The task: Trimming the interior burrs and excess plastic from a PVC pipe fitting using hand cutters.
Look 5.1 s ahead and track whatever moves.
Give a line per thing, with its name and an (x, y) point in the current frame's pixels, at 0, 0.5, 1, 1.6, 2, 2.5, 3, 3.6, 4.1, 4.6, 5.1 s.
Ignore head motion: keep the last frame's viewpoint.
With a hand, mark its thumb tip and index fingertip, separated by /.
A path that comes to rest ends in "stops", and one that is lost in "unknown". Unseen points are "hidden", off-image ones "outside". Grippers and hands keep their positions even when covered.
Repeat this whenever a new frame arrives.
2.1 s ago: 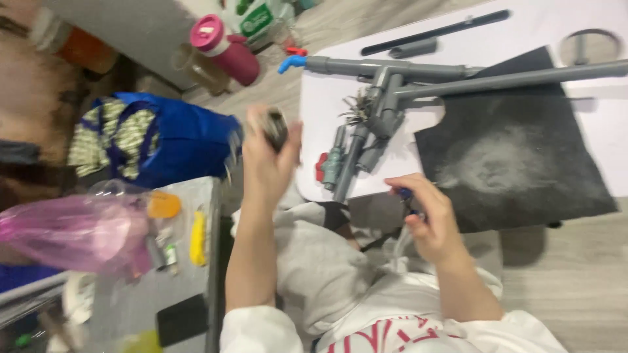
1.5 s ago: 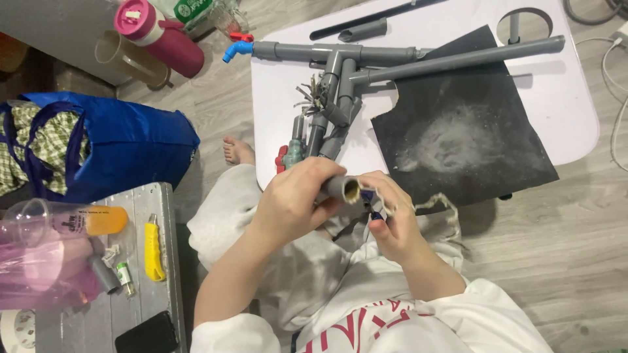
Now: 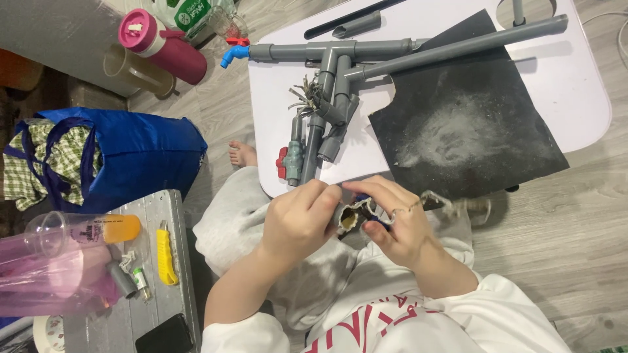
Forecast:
short grey PVC pipe with trailing cut strip: (341, 216) (345, 225) (343, 192) (353, 192) (351, 214) (346, 235) (311, 175) (312, 188) (327, 195) (331, 208) (333, 210)
blue-handled hand cutters: (369, 213) (372, 209) (373, 188) (380, 182) (383, 196) (378, 211) (380, 185) (386, 187) (372, 200) (365, 207) (367, 206)
left hand: (332, 194)/(342, 191) (340, 189)/(337, 207) (341, 179)/(341, 166) (362, 177)/(346, 184) (364, 221)/(345, 220) (353, 263)/(318, 255) (312, 188)/(334, 158) (349, 195)/(334, 184) (350, 206)/(336, 183) (348, 208)/(339, 192) (355, 218)/(340, 190)
right hand: (360, 226)/(342, 186) (361, 209)/(357, 203) (361, 183)/(358, 178) (365, 177)/(370, 172) (370, 181)/(379, 181) (364, 194)/(368, 198) (385, 209)/(356, 162) (408, 178)/(389, 190) (384, 226)/(366, 205) (363, 238)/(360, 212) (377, 229)/(360, 215)

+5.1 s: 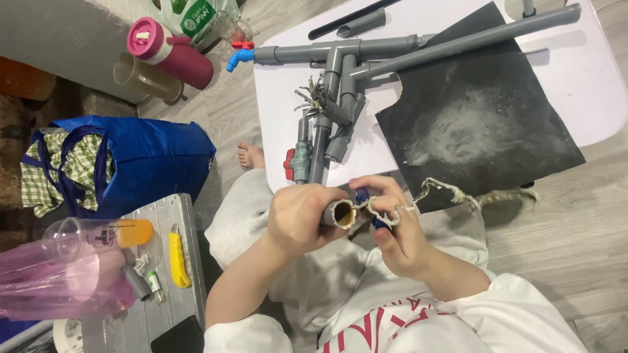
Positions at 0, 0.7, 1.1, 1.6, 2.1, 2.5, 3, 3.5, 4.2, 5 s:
short grey PVC pipe with trailing cut strip: (338, 214) (338, 212) (339, 220) (339, 219) (337, 231) (339, 233) (183, 72) (206, 92) (341, 245) (337, 234)
blue-handled hand cutters: (372, 210) (377, 220) (383, 232) (388, 229) (390, 229) (390, 228) (379, 206) (380, 202) (375, 232) (376, 225)
left hand: (359, 222)/(344, 194) (359, 221)/(348, 206) (364, 230)/(354, 215) (360, 234)/(351, 229) (365, 249)/(356, 215) (361, 235)/(352, 210) (197, 70)/(200, 69) (225, 83)/(227, 92) (362, 238)/(350, 216) (349, 213)/(337, 218)
right hand: (382, 233)/(365, 218) (379, 238)/(368, 230) (383, 248)/(374, 243) (396, 238)/(381, 235) (390, 239)/(373, 230) (390, 238)/(382, 234) (381, 220)/(374, 216) (386, 214)/(374, 212) (378, 258)/(353, 208) (366, 246)/(356, 194)

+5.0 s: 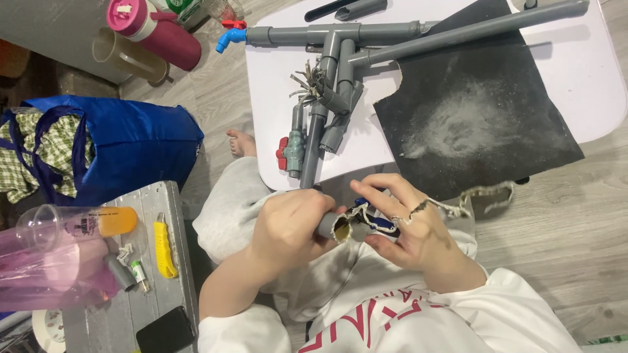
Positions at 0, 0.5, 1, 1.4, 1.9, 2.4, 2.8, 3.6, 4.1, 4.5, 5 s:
short grey PVC pipe with trailing cut strip: (333, 227) (338, 223) (342, 220) (339, 233) (303, 153) (327, 146) (325, 174) (323, 224) (318, 221) (327, 226) (330, 225)
blue-handled hand cutters: (373, 217) (374, 211) (375, 202) (371, 208) (457, 143) (413, 116) (402, 134) (373, 222) (372, 212) (370, 219) (367, 225)
black sandpaper sheet: (474, 105) (474, 105) (474, 105) (474, 105) (474, 105) (437, 97) (447, 86) stops
left hand: (345, 205)/(333, 210) (346, 201)/(334, 211) (350, 227)/(335, 222) (348, 256)/(321, 253) (322, 171)/(305, 168) (330, 157)/(313, 154) (333, 191)/(318, 150) (347, 248)/(330, 203) (334, 223)/(316, 211) (335, 244)/(318, 229) (327, 216)/(312, 232)
right hand: (362, 239)/(352, 185) (353, 210)/(354, 186) (361, 187)/(361, 191) (358, 203)/(356, 195) (448, 153)/(447, 127) (406, 127)/(423, 101) (396, 150)/(393, 112) (371, 247)/(353, 189) (364, 226)/(352, 178) (364, 237)/(346, 193) (369, 246)/(342, 200)

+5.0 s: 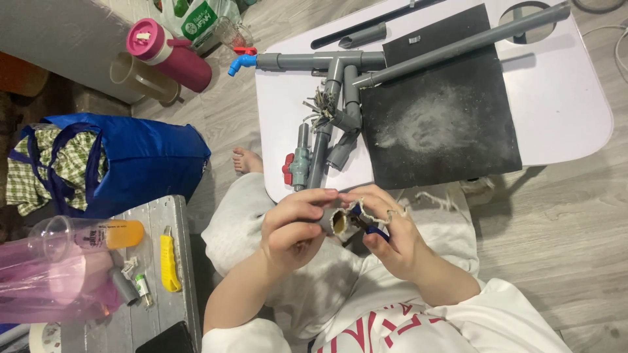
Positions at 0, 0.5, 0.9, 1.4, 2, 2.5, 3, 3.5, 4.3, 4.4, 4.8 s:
blue-handled hand cutters: (367, 222) (371, 222) (372, 226) (364, 225) (376, 207) (359, 206) (368, 214) (365, 211) (366, 215) (364, 213) (364, 205)
left hand: (328, 212)/(314, 227) (331, 220)/(323, 237) (336, 215)/(325, 230) (340, 197)/(328, 211) (351, 245)/(330, 247) (343, 221)/(327, 215) (344, 209)/(329, 221) (339, 221)/(325, 223) (351, 235)/(331, 232) (351, 236)/(328, 225) (337, 208)/(324, 219)
right hand: (370, 240)/(342, 198) (373, 238)/(344, 195) (367, 236)/(341, 197) (354, 240)/(348, 206) (373, 226)/(355, 196) (357, 224)/(335, 192) (361, 232)/(348, 193) (345, 225)/(347, 202) (357, 232)/(340, 202) (361, 226)/(337, 196) (344, 214)/(356, 188)

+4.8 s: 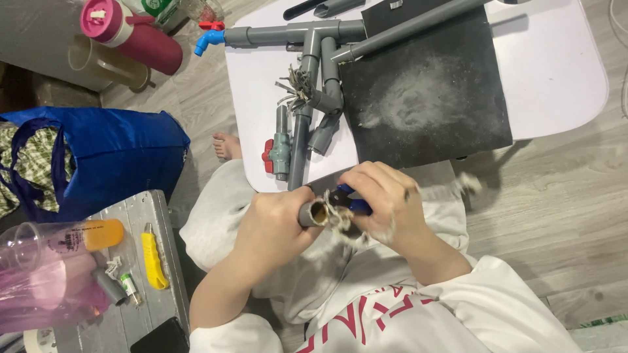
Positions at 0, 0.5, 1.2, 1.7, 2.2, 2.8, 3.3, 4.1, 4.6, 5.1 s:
short grey PVC pipe with trailing cut strip: (312, 214) (309, 223) (318, 217) (323, 221) (327, 215) (313, 173) (312, 191) (318, 205) (312, 197) (302, 201)
blue-handled hand cutters: (348, 199) (351, 204) (355, 204) (353, 208) (354, 198) (346, 178) (346, 200) (357, 197) (347, 196) (351, 200)
left hand: (321, 204)/(308, 216) (329, 233)/(304, 239) (332, 224)/(308, 225) (333, 217)/(313, 222) (330, 225)/(314, 228) (308, 161)/(308, 157) (307, 164)/(304, 180) (329, 193)/(312, 205) (316, 182)/(303, 195) (315, 180)/(301, 189)
right hand: (327, 210)/(340, 181) (328, 206)/(327, 198) (340, 215)/(325, 182) (328, 216)/(327, 187) (328, 192)/(342, 187) (335, 175)/(338, 173) (322, 206)/(332, 177) (334, 189)/(341, 191) (330, 199)/(324, 175) (336, 206)/(328, 177)

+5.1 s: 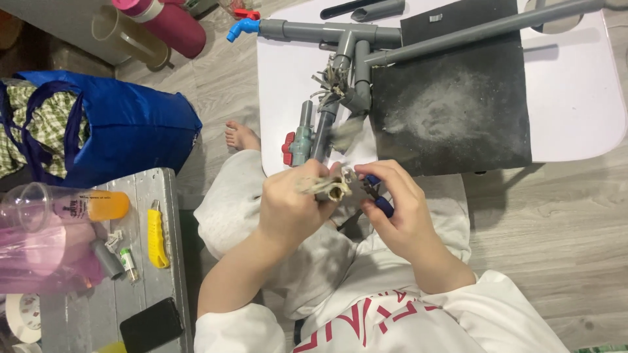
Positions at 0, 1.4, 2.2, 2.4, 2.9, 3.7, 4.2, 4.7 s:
short grey PVC pipe with trailing cut strip: (328, 191) (352, 200) (350, 195) (351, 204) (349, 194) (316, 205) (324, 191) (328, 207)
blue-handled hand cutters: (377, 195) (381, 199) (381, 189) (384, 192) (385, 190) (402, 188) (398, 203) (382, 207)
left hand: (342, 171)/(328, 178) (341, 174)/(332, 192) (358, 209)/(345, 203) (357, 214)/(345, 216) (355, 202)/(347, 192) (289, 215)/(332, 178) (321, 211)/(319, 176) (359, 222)/(351, 194)
right hand: (361, 199)/(355, 170) (366, 188)/(361, 185) (366, 191)/(371, 180) (365, 187)/(372, 183) (361, 185)/(368, 180) (391, 199)/(376, 164) (410, 228)/(373, 177) (387, 226)/(363, 179)

